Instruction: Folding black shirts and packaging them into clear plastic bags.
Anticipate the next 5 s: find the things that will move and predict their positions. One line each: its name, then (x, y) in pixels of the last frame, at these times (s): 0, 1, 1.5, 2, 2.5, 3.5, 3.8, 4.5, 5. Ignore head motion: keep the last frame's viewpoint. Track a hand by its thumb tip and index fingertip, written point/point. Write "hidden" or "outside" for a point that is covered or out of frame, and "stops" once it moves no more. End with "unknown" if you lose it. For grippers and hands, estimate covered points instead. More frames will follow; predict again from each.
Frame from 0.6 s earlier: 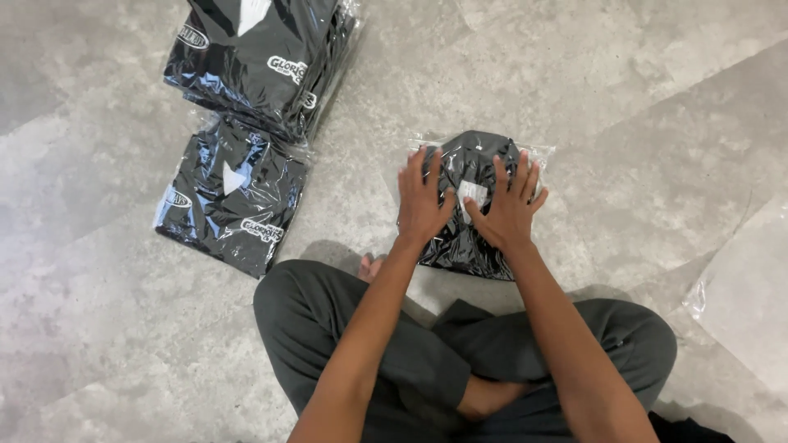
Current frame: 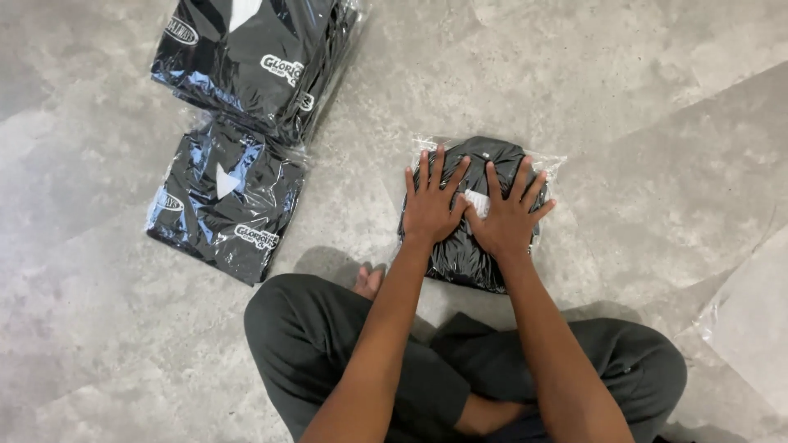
black shirt in clear plastic bag: (473, 215) (473, 214) (470, 227) (471, 237) (464, 249) (459, 234) (451, 241) (447, 241) (476, 236)
left hand: (464, 192)/(468, 156) (462, 193)/(466, 156) (453, 193)/(456, 156) (425, 219)/(407, 210) (430, 216)/(421, 203) (470, 232)/(461, 195) (471, 243)/(465, 206) (465, 238)/(462, 203) (439, 211)/(425, 213)
right hand: (467, 199)/(490, 160) (468, 200)/(489, 162) (479, 209)/(505, 169) (521, 227)/(542, 226) (537, 217)/(534, 222) (495, 204)/(529, 180) (464, 229)/(495, 197) (464, 223)/(495, 193) (547, 208)/(571, 216)

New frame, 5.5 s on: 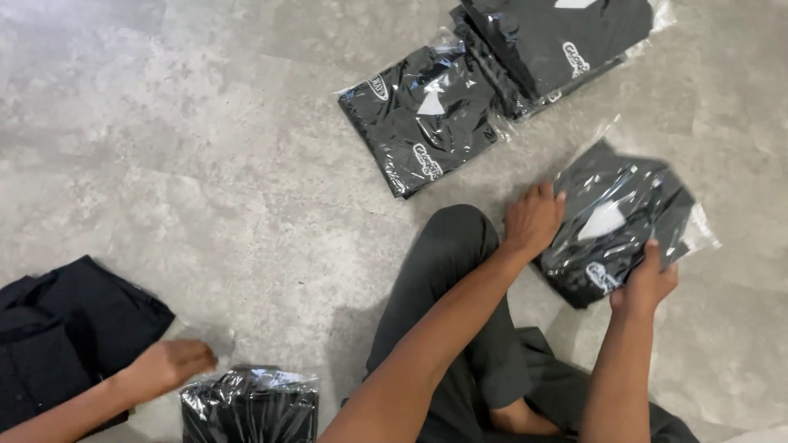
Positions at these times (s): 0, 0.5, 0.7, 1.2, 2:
black shirt in clear plastic bag: (603, 224) (409, 72) (373, 85) (399, 114) (466, 174)
left hand: (560, 197)/(544, 196) (383, 15)/(369, 2) (351, 33)/(337, 35) (372, 79)/(359, 75) (621, 327)/(638, 333)
right hand: (654, 246)/(654, 242) (500, 127)/(480, 120) (448, 134)/(441, 143) (462, 159)/(453, 174) (607, 392)/(603, 377)

